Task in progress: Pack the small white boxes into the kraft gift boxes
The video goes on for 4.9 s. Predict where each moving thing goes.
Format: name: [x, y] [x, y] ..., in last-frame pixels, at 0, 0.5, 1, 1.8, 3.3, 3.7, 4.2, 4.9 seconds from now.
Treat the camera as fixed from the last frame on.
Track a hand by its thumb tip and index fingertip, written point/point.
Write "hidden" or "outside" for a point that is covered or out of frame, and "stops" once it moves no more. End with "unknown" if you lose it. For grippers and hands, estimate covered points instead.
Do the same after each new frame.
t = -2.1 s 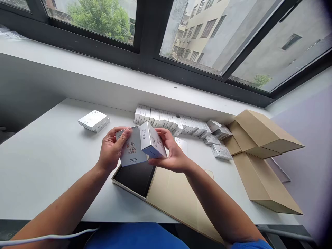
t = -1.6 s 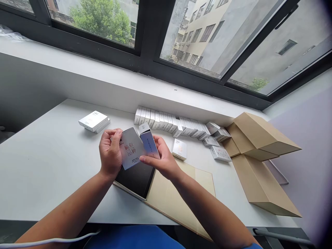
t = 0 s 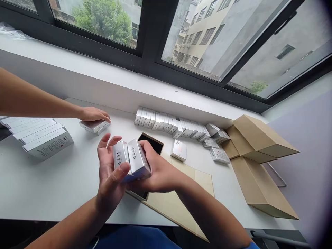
kraft gift box: [150, 183] [150, 183] [150, 183] [150, 183] [150, 183] [149, 170] [148, 171] [149, 168]
small white box: [121, 159] [142, 160] [143, 157] [144, 157] hidden hidden hidden hidden
small white box: [139, 159] [145, 153] [146, 152] [150, 149] stops
pair of small white boxes: [95, 125] [95, 125] [102, 129] [124, 157] [146, 176] [144, 178] [140, 179] [140, 179]
left hand: [123, 159]/[110, 134] [114, 146]/[99, 134] [109, 133]/[96, 130] [115, 168]/[108, 138] [153, 171]/[143, 169] [152, 171]/[141, 167] [149, 170]/[134, 158] [134, 170]/[136, 160]
right hand: [125, 189]/[130, 149] [157, 156]/[144, 149] [154, 146]/[140, 149] [165, 148]/[164, 134] [172, 154]/[171, 147] [195, 167]/[193, 160] [192, 170]/[190, 163] [189, 171]/[188, 166]

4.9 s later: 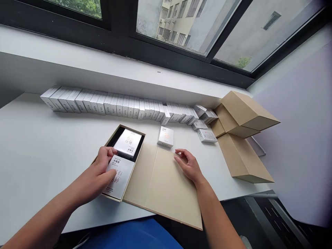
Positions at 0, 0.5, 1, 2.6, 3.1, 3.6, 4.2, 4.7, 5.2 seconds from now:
kraft gift box: [123, 165] [121, 164] [120, 165] hidden [40, 139] stops
kraft gift box: [244, 159] [244, 159] [244, 159] [244, 159] [244, 159] [204, 171] [165, 183] [135, 167] [128, 155]
left hand: [112, 168]/[115, 156] [127, 166]/[119, 155] [95, 155]/[92, 142] unknown
right hand: [176, 157]/[175, 152] [191, 162]/[196, 161] [205, 145]/[199, 139] outside/[29, 181] unknown

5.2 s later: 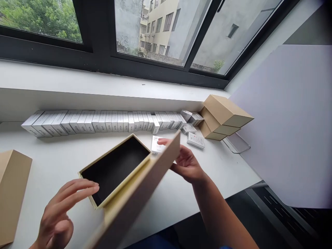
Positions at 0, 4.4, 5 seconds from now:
kraft gift box: [119, 176] [103, 170] [103, 170]
small white box: [158, 145] [169, 160] [94, 163]
left hand: [75, 218]/[97, 188] [104, 153]/[96, 136] [103, 164]/[103, 153]
right hand: [166, 164]/[165, 152] [159, 165]/[168, 149] [151, 129]/[156, 121]

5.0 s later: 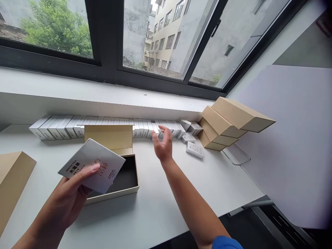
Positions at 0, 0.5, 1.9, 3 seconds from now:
small white box: [93, 166] [103, 185] [89, 171] [93, 165]
small white box: [156, 129] [156, 133] [121, 166] [103, 168]
left hand: [103, 166]/[102, 157] [110, 178]/[112, 176] [77, 163]/[80, 147] [107, 159]/[96, 145]
right hand: [149, 136]/[155, 129] [152, 137]/[157, 136] [127, 168]/[128, 163] [95, 195]/[107, 164]

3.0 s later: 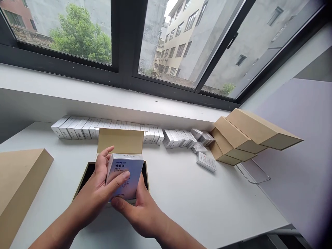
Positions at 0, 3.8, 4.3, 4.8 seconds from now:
small white box: [126, 176] [110, 189] stops
small white box: [200, 148] [178, 160] [164, 161] [162, 154]
left hand: [125, 166]/[113, 149] [115, 179]/[112, 174] [116, 181]/[113, 173] [116, 182]/[114, 174]
right hand: [113, 202]/[122, 169] [178, 167]/[183, 151] [167, 170]/[164, 157] [171, 143]/[163, 154]

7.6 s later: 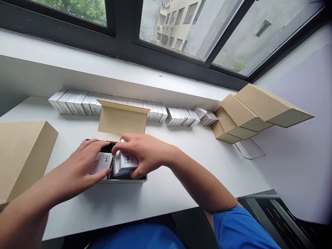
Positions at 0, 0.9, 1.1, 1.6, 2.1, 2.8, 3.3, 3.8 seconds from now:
kraft gift box: [114, 160] [118, 164] [118, 164] [118, 164] [121, 162] outside outside outside
small white box: [126, 162] [137, 166] [138, 165] [138, 165] hidden hidden hidden hidden
left hand: [109, 166]/[110, 146] [94, 159]/[95, 145] [97, 163]/[95, 145] [95, 161]/[95, 146] [54, 149]/[82, 138] unknown
right hand: [131, 175]/[115, 157] [125, 154]/[124, 147] [146, 119]/[150, 112] [140, 119]/[146, 121] [173, 176]/[161, 145] [90, 141]/[93, 96] [84, 159]/[95, 129] [122, 152]/[124, 133]

